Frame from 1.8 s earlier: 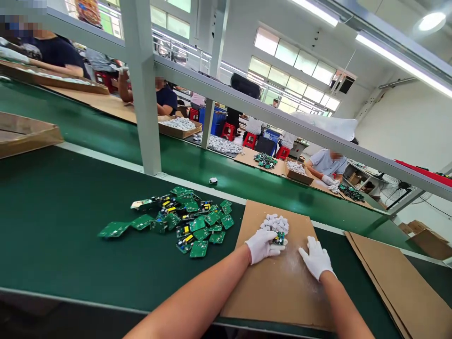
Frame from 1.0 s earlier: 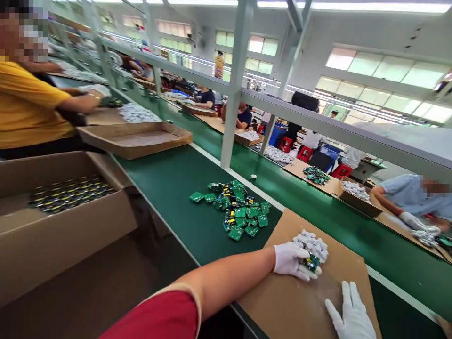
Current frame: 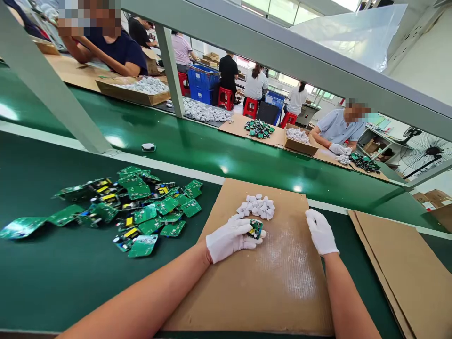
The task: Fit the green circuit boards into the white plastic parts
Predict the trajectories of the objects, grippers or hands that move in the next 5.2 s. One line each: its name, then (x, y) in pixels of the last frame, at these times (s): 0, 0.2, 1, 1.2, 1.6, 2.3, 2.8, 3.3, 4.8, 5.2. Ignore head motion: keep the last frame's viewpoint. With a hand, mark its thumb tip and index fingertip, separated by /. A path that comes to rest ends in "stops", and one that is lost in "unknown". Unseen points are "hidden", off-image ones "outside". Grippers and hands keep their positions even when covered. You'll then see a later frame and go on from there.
green circuit board: (255, 229) (255, 230) (259, 224) (255, 221) (254, 222) (255, 224) (251, 227) (256, 226) (262, 236) (256, 236)
small white plastic part: hidden hidden (275, 226) (269, 225) (261, 223) (261, 222) (255, 223) (262, 224) hidden hidden
left hand: (253, 226)/(260, 226) (255, 226)/(260, 228) (261, 220)/(266, 218) (258, 221)/(263, 218) (261, 226)/(265, 217) (260, 228)/(265, 215) (265, 229)/(261, 232) (263, 226)/(261, 234) (262, 228)/(267, 232) (257, 223)/(264, 239)
right hand: (309, 219)/(306, 213) (313, 231)/(309, 227) (279, 225)/(276, 217) (272, 227)/(272, 221) (265, 231)/(261, 224) (266, 230)/(260, 222) (258, 233)/(248, 222) (255, 232)/(262, 210) (270, 225)/(262, 216) (259, 230)/(257, 221)

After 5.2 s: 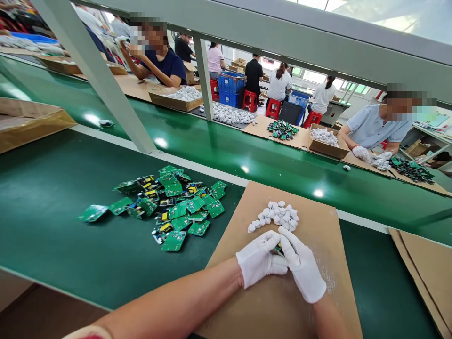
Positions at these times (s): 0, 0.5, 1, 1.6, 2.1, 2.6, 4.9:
green circuit board: (279, 249) (281, 252) (283, 239) (284, 236) (285, 236) (280, 224) hidden
left hand: (281, 235)/(288, 254) (286, 241)/(284, 248) (294, 246)/(294, 246) (282, 230)/(294, 237) (290, 243)/(295, 243) (283, 230)/(287, 223) unknown
right hand: (282, 242)/(279, 230) (281, 242)/(277, 229) (282, 240)/(273, 233) (289, 236)/(277, 230) (287, 238)/(275, 237) (335, 230)/(296, 214) (359, 252)/(306, 218)

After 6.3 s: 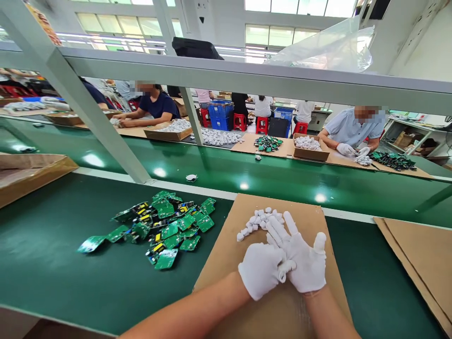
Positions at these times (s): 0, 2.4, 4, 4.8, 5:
left hand: (293, 264)/(278, 273) (247, 232)/(279, 223) (219, 201)/(219, 204) (256, 248)/(262, 243) (266, 263)/(277, 231)
right hand: (325, 230)/(286, 212) (281, 238)/(271, 237) (271, 240)/(269, 235) (267, 241)/(262, 235) (270, 244)/(268, 233)

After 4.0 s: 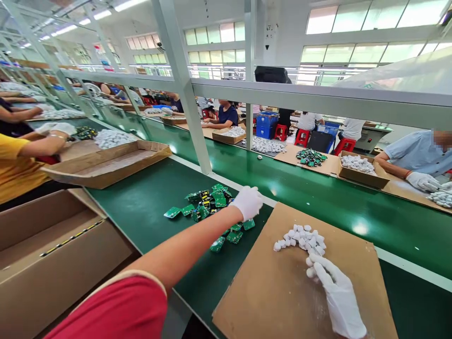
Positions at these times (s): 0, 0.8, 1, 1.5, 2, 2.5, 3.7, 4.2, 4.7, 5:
green circuit board: hidden (303, 268) (309, 269) (313, 285) (302, 254) (304, 253) (305, 257) stops
left hand: (267, 206)/(265, 209) (299, 266)/(307, 264) (311, 289)/(328, 258) (315, 274)/(321, 280) (300, 249)/(303, 253) (302, 253)/(305, 254) (308, 258)/(311, 257) stops
right hand: (315, 265)/(311, 258) (312, 264)/(305, 255) (315, 269)/(311, 255) (333, 263)/(329, 253) (321, 268)/(320, 265) (319, 270)/(318, 259) (334, 260)/(324, 262) (336, 261)/(324, 264) (329, 264)/(324, 257) (323, 262)/(322, 252)

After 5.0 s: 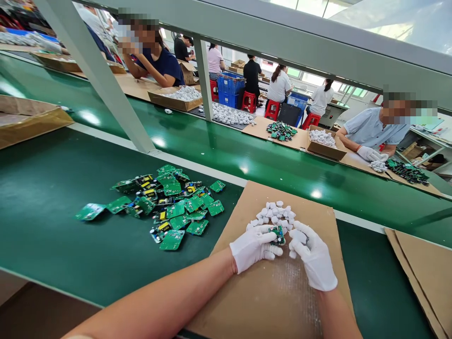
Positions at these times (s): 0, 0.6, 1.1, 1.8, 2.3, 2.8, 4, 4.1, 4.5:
green circuit board: (278, 235) (277, 236) (276, 232) (277, 233) (274, 232) (275, 235) (281, 240) (282, 241) (282, 246)
small white plastic part: (297, 236) (296, 238) (288, 237) (282, 235) (282, 231) hidden hidden hidden hidden
left hand: (280, 234)/(283, 233) (281, 235)/(283, 233) (281, 235)/(286, 230) (284, 241)/(289, 233) (285, 240)/(285, 240) (286, 242)/(284, 245) (287, 258)/(285, 249) (288, 257)/(287, 249) (282, 244)/(287, 243)
right hand: (295, 237)/(294, 226) (296, 235)/(293, 235) (294, 241)/(296, 236) (289, 243)/(282, 237) (284, 242)/(280, 236) (279, 247)/(277, 238) (283, 241)/(277, 229) (283, 240)/(278, 227) (289, 239)/(281, 224)

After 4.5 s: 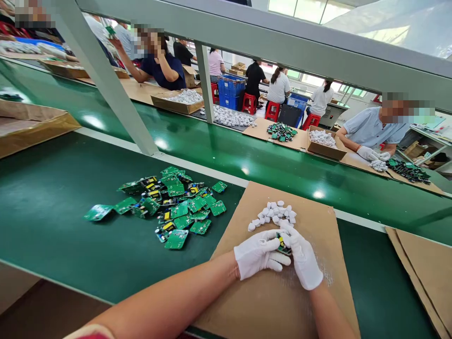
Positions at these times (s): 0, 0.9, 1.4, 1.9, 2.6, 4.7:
green circuit board: (283, 244) (277, 239) (284, 240) (283, 236) (279, 235) hidden
left hand: (282, 241)/(288, 241) (287, 243)/(287, 249) (288, 245)/(290, 253) (288, 241)/(290, 246) (287, 242)/(287, 249) unknown
right hand: (290, 237)/(282, 223) (283, 236)/(277, 225) (281, 239)/(277, 228) (282, 240)/(274, 230) (281, 241)/(279, 223) unknown

